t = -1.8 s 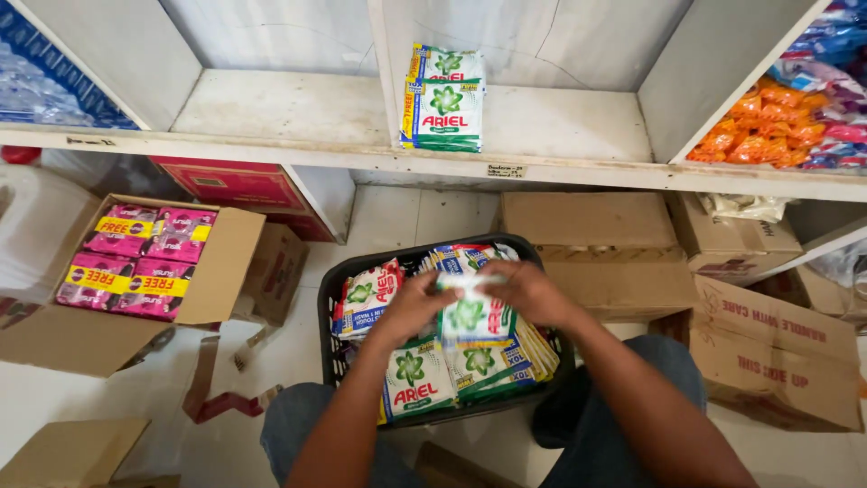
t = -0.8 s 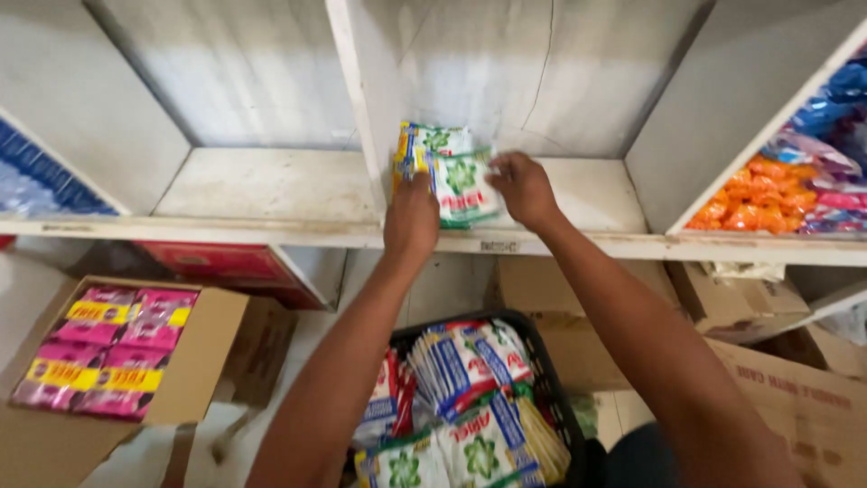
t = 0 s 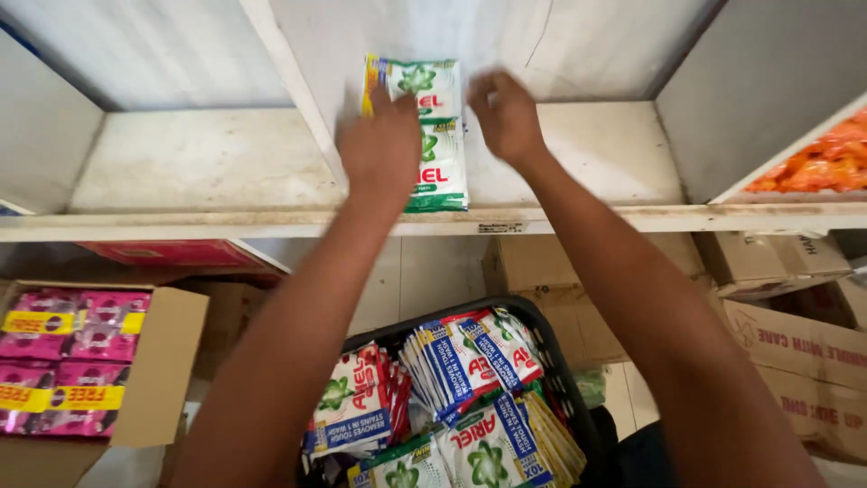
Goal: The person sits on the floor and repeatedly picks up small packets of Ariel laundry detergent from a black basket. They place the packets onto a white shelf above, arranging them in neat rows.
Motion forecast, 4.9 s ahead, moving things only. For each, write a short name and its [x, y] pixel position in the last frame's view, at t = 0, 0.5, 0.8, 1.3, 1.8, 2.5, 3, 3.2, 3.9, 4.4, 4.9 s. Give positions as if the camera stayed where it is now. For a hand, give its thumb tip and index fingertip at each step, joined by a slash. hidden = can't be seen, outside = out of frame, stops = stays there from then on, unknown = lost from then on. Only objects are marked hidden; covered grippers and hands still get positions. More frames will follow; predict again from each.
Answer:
green Ariel detergent packet: [493, 454] [493, 454] [493, 454] [488, 448] [458, 423] [465, 375] [451, 329] [446, 287] [418, 161] [409, 162] [406, 146]
left hand: [399, 122]/[398, 107] [442, 405]/[433, 390] [431, 424]/[429, 414] [425, 455]/[418, 432] [445, 404]/[437, 382] [430, 381]/[432, 373] [409, 349]/[385, 311] [398, 301]/[393, 283] [388, 160]/[379, 153] [382, 163]/[373, 149] [429, 370]/[429, 364]
right hand: [470, 96]/[476, 88] [477, 428]/[473, 417] [507, 435]/[513, 432] [494, 435]/[497, 431] [465, 423]/[457, 401] [495, 361]/[488, 362] [488, 313]/[479, 307] [484, 268]/[485, 269] [444, 146]/[464, 128] [438, 150]/[457, 132] [470, 325]/[468, 310]

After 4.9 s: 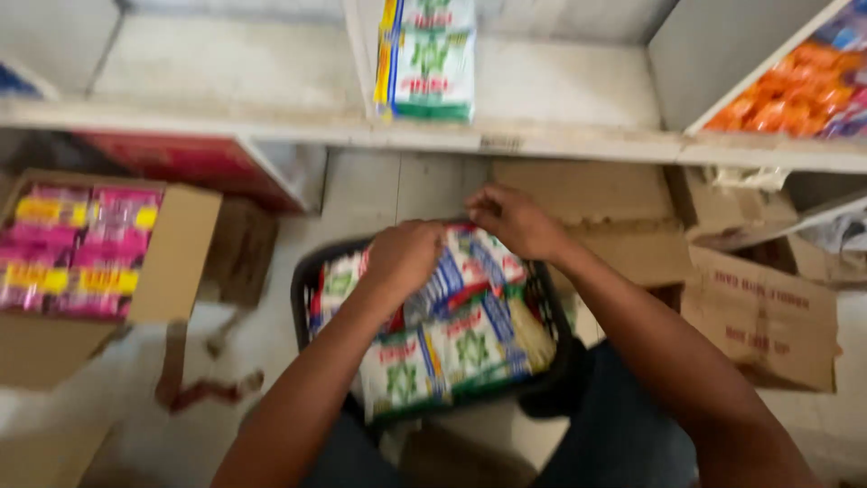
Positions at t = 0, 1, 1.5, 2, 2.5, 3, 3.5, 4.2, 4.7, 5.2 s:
red Ariel detergent packet: [458, 266] [465, 250] [448, 273] [452, 248] [537, 149] [519, 74] [516, 72] [518, 94] [512, 67] [512, 67]
red Ariel detergent packet: hidden hidden hidden hidden [456, 261] [456, 261] [456, 261] [456, 261] [455, 237] [458, 249]
left hand: [438, 247]/[438, 245] [463, 250]/[473, 266] [426, 271]/[422, 265] [431, 253]/[437, 243] [505, 147]/[487, 96] [501, 72]/[497, 76] [504, 114]/[498, 120] [481, 187]/[480, 171] [437, 240]/[425, 246] [432, 264]/[429, 268]
right hand: [474, 211]/[473, 202] [458, 291]/[462, 273] [468, 253]/[470, 213] [485, 248]/[478, 244] [568, 150]/[563, 155] [544, 72]/[554, 63] [545, 73]/[554, 79] [551, 82]/[555, 87] [465, 269]/[459, 247] [481, 242]/[493, 233]

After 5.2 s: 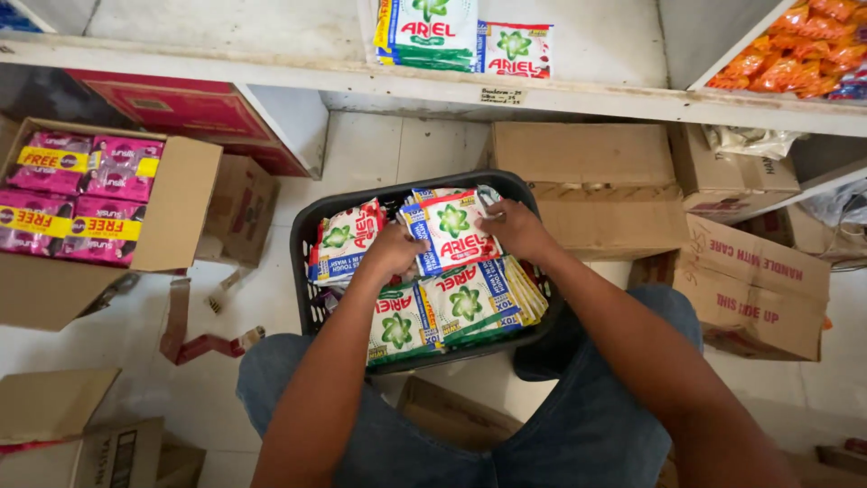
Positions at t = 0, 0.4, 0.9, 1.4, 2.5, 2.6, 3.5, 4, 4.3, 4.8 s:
red Ariel detergent packet: [454, 232] [455, 219] [538, 69] outside outside stops
left hand: [429, 245]/[426, 250] [428, 233]/[427, 224] [505, 59]/[497, 23] outside [417, 186]/[424, 170] [411, 212]/[411, 201] [431, 236]/[422, 251] [423, 251]/[420, 256] [418, 253]/[416, 259] [421, 241]/[415, 247]
right hand: [478, 226]/[489, 217] [491, 220]/[494, 221] [582, 61]/[581, 72] outside [497, 125]/[496, 123] [470, 181]/[469, 175] [445, 267]/[443, 261] [476, 226]/[481, 221] [476, 227]/[481, 224] [482, 214]/[487, 217]

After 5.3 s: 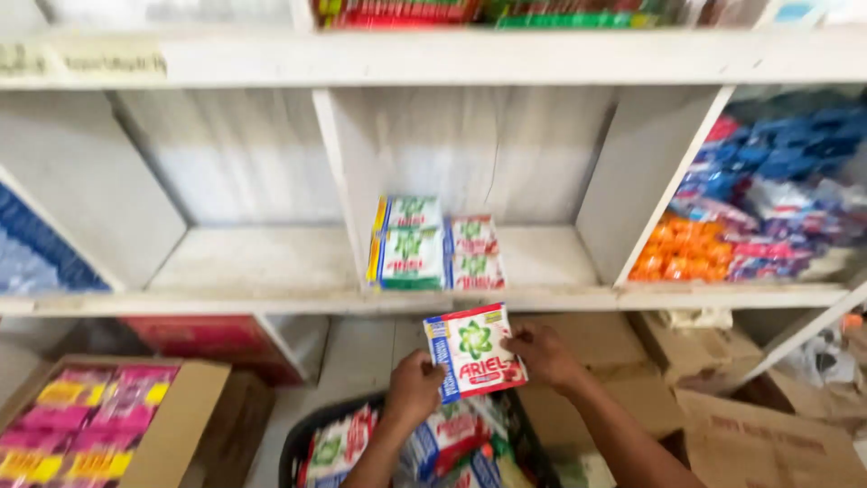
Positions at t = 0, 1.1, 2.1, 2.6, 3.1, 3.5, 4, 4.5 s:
red Ariel detergent packet: [475, 351] [483, 245] [474, 241] stops
red Ariel detergent packet: [448, 431] [448, 431] [448, 431] [441, 396] [443, 401] [449, 377] [485, 280] [486, 202]
left hand: [446, 367]/[438, 372] [477, 261]/[475, 264] [411, 398]/[408, 406] [414, 402]/[411, 402] [415, 408]/[412, 416] [417, 385]/[415, 389] [454, 280]/[446, 285] [460, 176]/[459, 176]
right hand: [505, 341]/[507, 343] [505, 236]/[510, 240] [439, 436]/[427, 409] [455, 389]/[456, 372] [464, 388]/[471, 386] [475, 359]/[480, 363] [515, 269]/[520, 276] [511, 192]/[514, 199]

